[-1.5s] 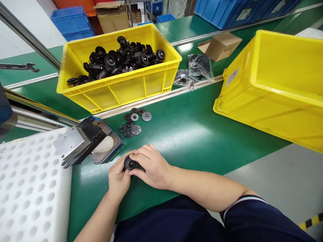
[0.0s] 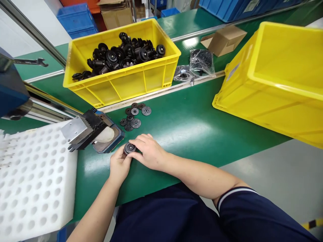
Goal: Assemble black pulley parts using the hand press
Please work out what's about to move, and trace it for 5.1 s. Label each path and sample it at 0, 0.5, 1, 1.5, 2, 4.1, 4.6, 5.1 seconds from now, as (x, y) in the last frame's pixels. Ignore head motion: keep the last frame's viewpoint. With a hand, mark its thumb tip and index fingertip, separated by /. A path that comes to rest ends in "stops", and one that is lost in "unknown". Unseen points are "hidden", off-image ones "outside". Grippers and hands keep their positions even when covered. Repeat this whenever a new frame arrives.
black pulley assembly: (129, 148) (107, 157) (37, 121) (39, 130) (35, 124) hidden (47, 122) (84, 164)
left hand: (133, 150)/(131, 144) (104, 158)/(101, 150) (45, 124)/(50, 114) (43, 126)/(46, 111) (47, 122)/(46, 113) unknown
right hand: (127, 155)/(129, 142) (138, 127)/(138, 131) (137, 130)/(138, 131) unknown

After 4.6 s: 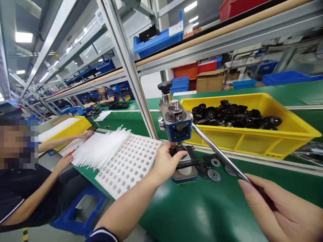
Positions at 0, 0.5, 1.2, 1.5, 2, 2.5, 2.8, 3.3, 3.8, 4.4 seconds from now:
black pulley assembly: (179, 150) (196, 192) hidden hidden hidden hidden hidden hidden hidden hidden
steel press lever with red knob: (251, 123) (267, 72) stops
black perforated pulley disc: (230, 170) (230, 170) (230, 170) (230, 170) (232, 173) (230, 177) (231, 172) (233, 171) (234, 172) (234, 174)
left hand: (186, 150)/(182, 146) (195, 191)/(190, 185) (212, 216)/(211, 216) (212, 215)/(211, 214) (210, 213)/(207, 209) (214, 222)/(211, 217) (217, 226)/(211, 219) (217, 225)/(211, 218) (215, 226)/(211, 219) (215, 225)/(211, 219)

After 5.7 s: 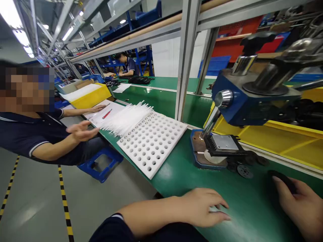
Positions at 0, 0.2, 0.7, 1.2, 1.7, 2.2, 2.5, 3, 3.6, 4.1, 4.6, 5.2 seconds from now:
black perforated pulley disc: (282, 182) (280, 184) (278, 182) (290, 185) (244, 185) (238, 186) (241, 189) (230, 183) (224, 185) (228, 189) (230, 189) (226, 192)
dark cylinder with metal shaft: hidden (125, 138) (127, 139) (140, 140) (244, 196) (239, 189) (244, 190) (240, 188) (225, 184) (232, 188) (231, 188) (234, 195)
left hand: (234, 224)/(231, 210) (160, 157)/(161, 152) (130, 138)/(129, 139) (135, 137)/(135, 138) (240, 206)/(237, 195) (233, 195)/(229, 189) (235, 194)/(230, 189) (237, 196)/(227, 186) (227, 193)/(225, 186) (226, 195)/(227, 190) (227, 195)/(229, 190) (231, 198)/(224, 189)
right hand: (273, 179)/(277, 178) (271, 179)/(278, 181) (270, 177)/(276, 179) (279, 177)/(281, 178) (245, 184)/(241, 183) (240, 188)/(232, 179) (241, 190)/(232, 179) (233, 198)/(230, 185) outside outside unknown

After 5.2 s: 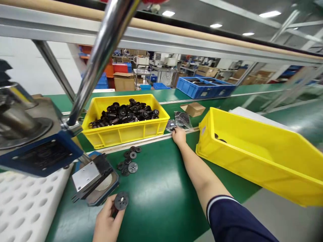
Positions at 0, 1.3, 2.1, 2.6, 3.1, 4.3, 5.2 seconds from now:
black perforated pulley disc: (122, 201) (121, 199) (120, 200) (122, 197) (122, 199) (113, 197) (117, 205)
dark cylinder with metal shaft: (117, 209) (116, 208) (114, 209) (116, 206) (116, 208) (110, 204) (113, 211)
small black pulley wheel: hidden hidden hidden hidden hidden (135, 180) (117, 204)
left hand: (124, 204)/(121, 197) (124, 204)/(121, 198) (122, 204)/(121, 198) (123, 203)/(122, 198) (124, 204)/(123, 199) (118, 201)/(119, 197) (118, 207)/(122, 198)
right hand: (173, 130)/(174, 130) (172, 130)/(172, 131) (171, 131)/(173, 132) (169, 133)/(169, 132) (136, 151)/(131, 148) (131, 191)/(132, 176) (115, 217)/(115, 201)

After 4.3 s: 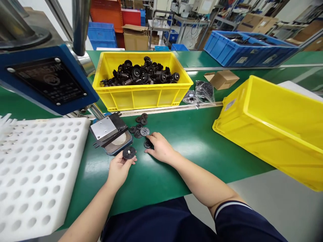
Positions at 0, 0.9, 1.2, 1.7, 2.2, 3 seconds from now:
black perforated pulley disc: (129, 153) (133, 159) (133, 160) (133, 160) (128, 162) (87, 119)
dark cylinder with metal shaft: (127, 157) (130, 162) (130, 163) (130, 162) (118, 164) (79, 123)
small black pulley wheel: (148, 143) (133, 158) (133, 160) (133, 159) (134, 160) (89, 115)
left hand: (134, 156)/(134, 153) (134, 160)/(137, 155) (134, 161)/(138, 155) (133, 161)/(137, 158) (124, 164)/(119, 158) (100, 120)/(98, 115)
right hand: (145, 151)/(146, 139) (132, 166)/(131, 155) (131, 168)/(132, 156) (131, 166)/(133, 153) (143, 149)/(138, 147) unknown

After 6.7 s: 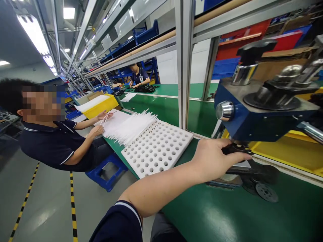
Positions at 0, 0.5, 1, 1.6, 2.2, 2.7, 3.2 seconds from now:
black perforated pulley disc: (237, 151) (237, 150) (244, 156) (237, 159) (235, 158) (243, 223) (258, 238)
dark cylinder with metal shaft: (230, 149) (229, 150) (234, 154) (230, 157) (227, 157) (237, 228) (243, 233)
small black pulley wheel: (240, 147) (240, 147) (248, 153) (239, 155) (239, 155) (244, 222) (257, 236)
left hand: (255, 155)/(249, 151) (256, 156)/(246, 151) (255, 158)/(248, 157) (249, 160)/(234, 151) (253, 160)/(238, 154) (252, 222)/(248, 218) (247, 233)/(243, 236)

